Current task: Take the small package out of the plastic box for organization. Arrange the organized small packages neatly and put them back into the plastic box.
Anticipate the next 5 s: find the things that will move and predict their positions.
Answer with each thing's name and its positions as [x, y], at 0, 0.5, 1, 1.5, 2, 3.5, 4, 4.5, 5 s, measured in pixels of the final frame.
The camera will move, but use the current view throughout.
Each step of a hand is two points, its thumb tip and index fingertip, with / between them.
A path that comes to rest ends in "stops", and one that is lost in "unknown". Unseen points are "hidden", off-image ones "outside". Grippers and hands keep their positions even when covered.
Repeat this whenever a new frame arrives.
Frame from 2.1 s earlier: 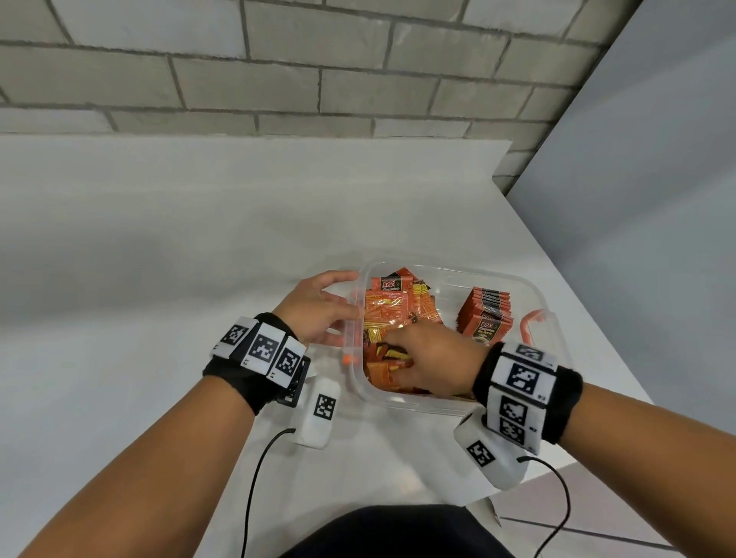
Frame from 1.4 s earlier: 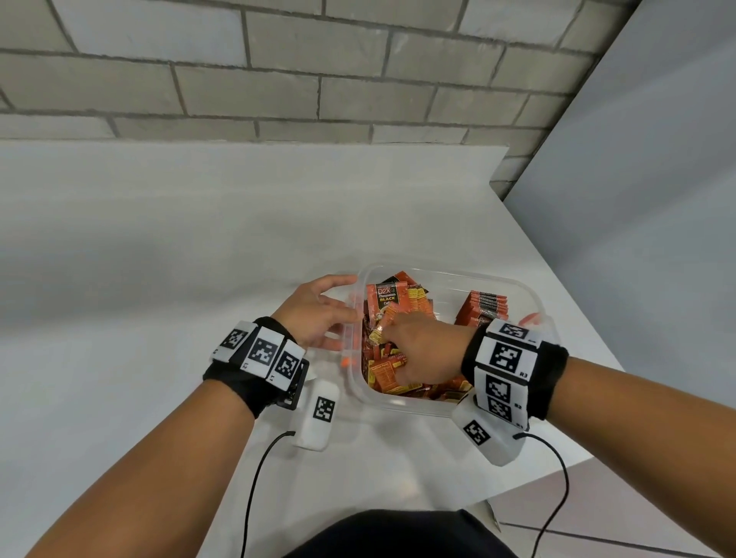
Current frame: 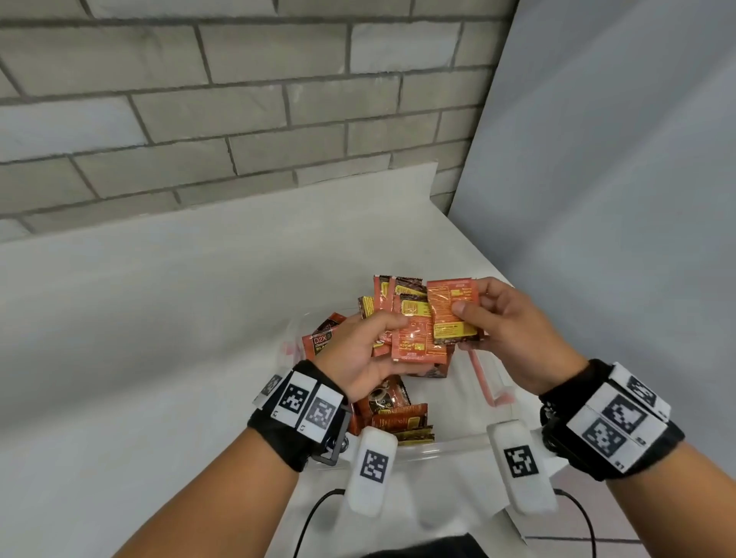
bunch of orange coffee sachets: [416, 322] [414, 311] [433, 322] [443, 318] [419, 315] [397, 320] [396, 320] [373, 309] [358, 318]
orange and black coffee sachet: hidden hidden hidden hidden hidden [420, 312] [419, 311] [437, 306] [418, 355]
left hand: [410, 320]/[423, 309] [412, 324]/[417, 305] [429, 327]/[434, 314] [431, 305]/[426, 300] [430, 305]/[453, 295] [412, 316]/[421, 301] [419, 323]/[426, 306] [398, 303]/[400, 292] [370, 294]/[376, 292]
right hand: [452, 302]/[451, 295] [450, 301]/[440, 289] [456, 308]/[443, 300] [460, 307]/[445, 293] [418, 311]/[424, 259] [427, 360]/[419, 338] [423, 318]/[431, 290] [451, 303]/[448, 298] [441, 364]/[435, 356]

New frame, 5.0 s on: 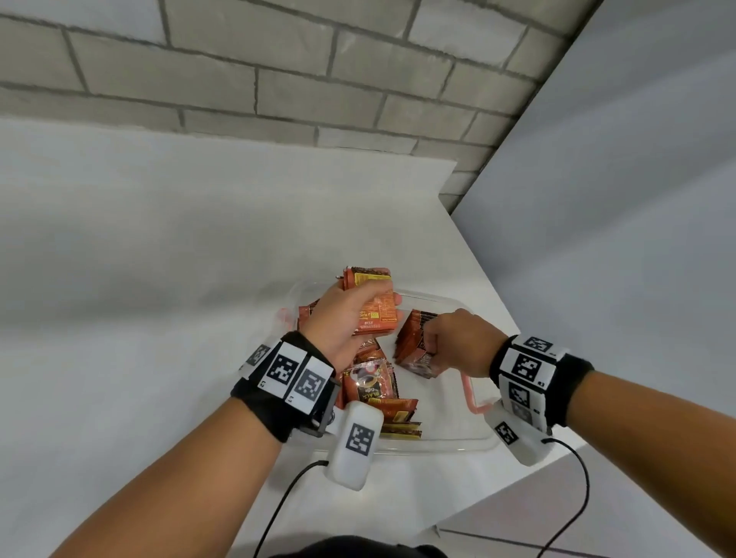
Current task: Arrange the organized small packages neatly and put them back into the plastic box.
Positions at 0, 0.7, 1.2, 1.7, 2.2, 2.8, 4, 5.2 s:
bunch of orange coffee sachets: [371, 301] [372, 300] [386, 314] [392, 317] [393, 320] [381, 311] [371, 308] [394, 332]
orange and black coffee sachet: hidden hidden hidden hidden hidden [412, 301] [425, 359] [428, 368]
left hand: [391, 280]/[395, 279] [391, 279]/[395, 277] [395, 300]/[401, 293] [404, 308]/[409, 301] [405, 311]/[409, 302] [410, 297]/[412, 299] [394, 291]/[390, 289] [410, 329]/[412, 317]
right hand: [435, 363]/[431, 354] [428, 355]/[431, 345] [431, 354]/[442, 341] [438, 363]/[449, 347] [430, 346]/[443, 335] [408, 339]/[416, 329] [440, 364]/[441, 362] [436, 321]/[450, 326]

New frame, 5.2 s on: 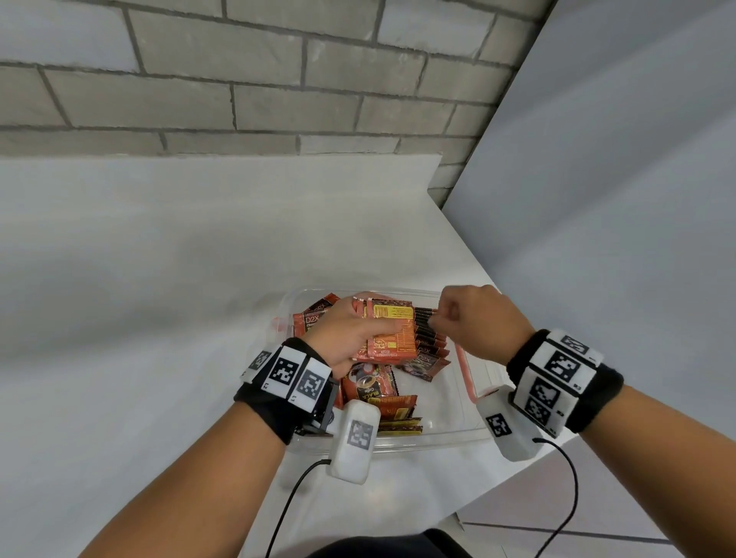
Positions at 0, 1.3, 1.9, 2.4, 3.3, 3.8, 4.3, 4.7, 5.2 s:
bunch of orange coffee sachets: [388, 330] [371, 321] [363, 320] [363, 319] [372, 321] [372, 325] [370, 315] [360, 311] [362, 312]
orange and black coffee sachet: hidden [406, 317] [423, 357] [420, 361] [423, 363] [422, 364] [422, 364] [422, 364] hidden
orange and black coffee sachet: hidden hidden hidden hidden hidden [411, 293] [405, 306] [422, 326] [422, 362]
left hand: [403, 326]/[404, 314] [393, 318]/[403, 290] [376, 293]/[384, 284] [377, 292]/[386, 285] [377, 299]/[383, 286] [393, 280]/[400, 298] [397, 314]/[405, 298] [379, 292]/[384, 282] [376, 294]/[384, 284]
right hand: [429, 316]/[443, 320] [415, 296]/[401, 286] [438, 365]/[442, 361] [435, 357]/[442, 353] [423, 340]/[435, 330] [425, 280]/[428, 280] [423, 289]/[420, 266] [439, 324]/[438, 318] [438, 363]/[442, 356]

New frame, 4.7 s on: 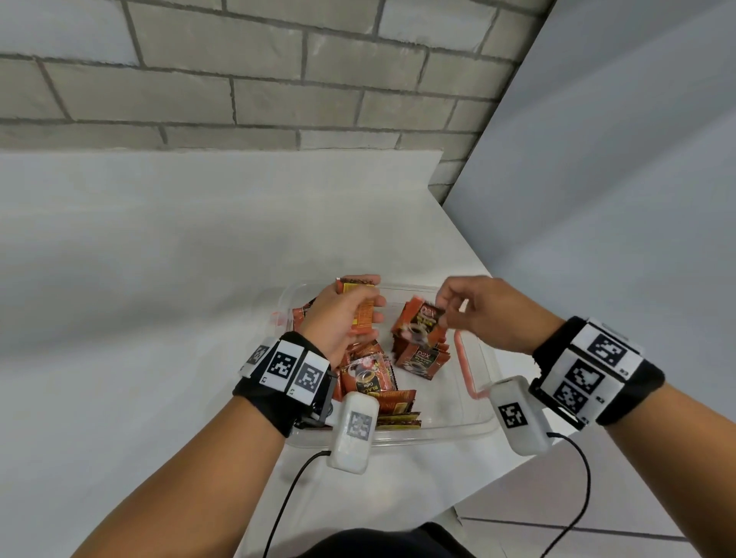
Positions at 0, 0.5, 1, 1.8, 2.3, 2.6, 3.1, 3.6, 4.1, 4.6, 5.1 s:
bunch of orange coffee sachets: [360, 306] [362, 307] [362, 308] [364, 306] [376, 312] hidden hidden hidden hidden hidden hidden
orange and black coffee sachet: [422, 321] [422, 357] [423, 363] [420, 361] [423, 364] [423, 364] [423, 364] [423, 364] hidden hidden hidden
orange and black coffee sachet: hidden hidden hidden hidden hidden [409, 312] [422, 293] [447, 328] [428, 365] [420, 369] [421, 366]
left hand: [379, 287]/[384, 277] [376, 289]/[384, 278] [377, 288]/[386, 279] [378, 288]/[386, 280] [387, 301]/[389, 292] [419, 300]/[424, 298] [427, 296]/[437, 296] [426, 272]/[419, 291] [415, 292]/[396, 312] [416, 302]/[406, 324] [416, 308]/[414, 328]
right hand: [438, 319]/[437, 313] [437, 358]/[441, 352] [443, 356]/[446, 359] [430, 350]/[437, 345] [420, 324]/[423, 307] [417, 299]/[418, 292] [434, 328]/[429, 317] [459, 322]/[454, 319] [443, 361]/[440, 364] [432, 364]/[435, 352] [432, 365]/[431, 352]

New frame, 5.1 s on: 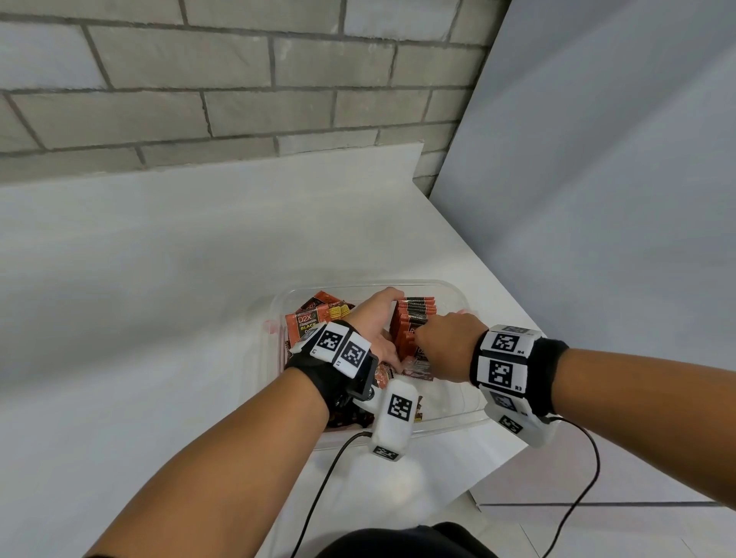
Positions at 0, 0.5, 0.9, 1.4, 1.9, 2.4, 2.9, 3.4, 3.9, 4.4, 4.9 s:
bunch of orange coffee sachets: hidden hidden hidden [371, 391] [370, 392] [368, 393] [374, 392] [365, 388] [378, 382] [398, 330] [387, 298]
left hand: [406, 302]/[406, 322] [405, 303]/[406, 325] [396, 286]/[393, 301] [299, 298]/[289, 284] [296, 331]/[284, 283] [294, 331]/[285, 285] [292, 330]/[286, 285] [293, 330]/[285, 285] [295, 326]/[282, 283] [394, 300]/[376, 262] [394, 307]/[405, 286]
right hand: [428, 357]/[427, 345] [428, 360]/[425, 339] [415, 329]/[430, 321] [388, 418]/[376, 386] [374, 381]/[370, 376] [359, 384]/[350, 361] [363, 391]/[353, 364] [376, 401]/[360, 377] [377, 373]/[374, 362] [392, 316]/[388, 306] [416, 294]/[416, 267]

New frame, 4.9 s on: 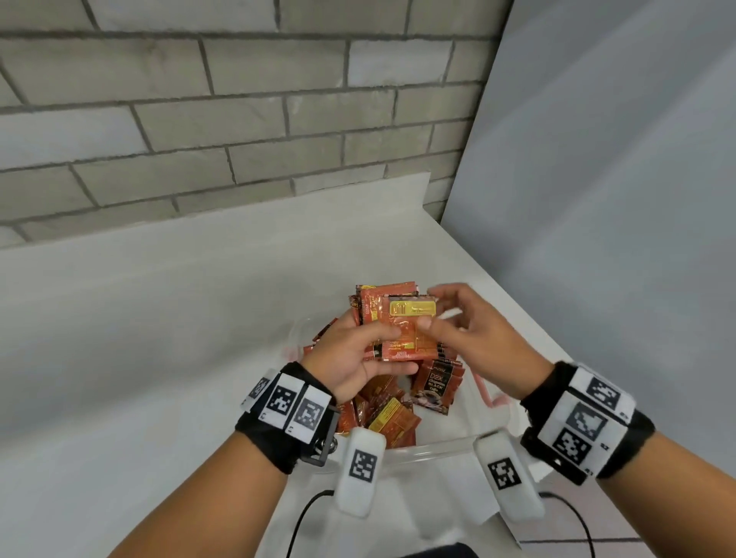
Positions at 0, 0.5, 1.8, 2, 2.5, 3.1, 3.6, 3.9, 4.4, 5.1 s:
bunch of orange coffee sachets: [394, 322] [403, 321] [417, 318] [409, 324] [417, 324] [418, 310] [412, 324] [411, 315] [417, 316] [402, 323]
left hand: [402, 330]/[411, 310] [396, 322]/[406, 310] [391, 313]/[397, 304] [405, 323]/[407, 311] [409, 317]/[408, 318] [431, 309]/[435, 292] [438, 320]/[440, 311] [419, 301]/[440, 295] [437, 304]/[437, 300] [414, 309]/[424, 305]
right hand: [419, 317]/[421, 291] [449, 306]/[444, 296] [441, 312]/[437, 295] [433, 322]/[430, 296] [442, 317]/[433, 304] [419, 310]/[407, 299] [402, 361]/[390, 261] [390, 363]/[400, 254] [394, 359]/[400, 285] [446, 287]/[460, 279]

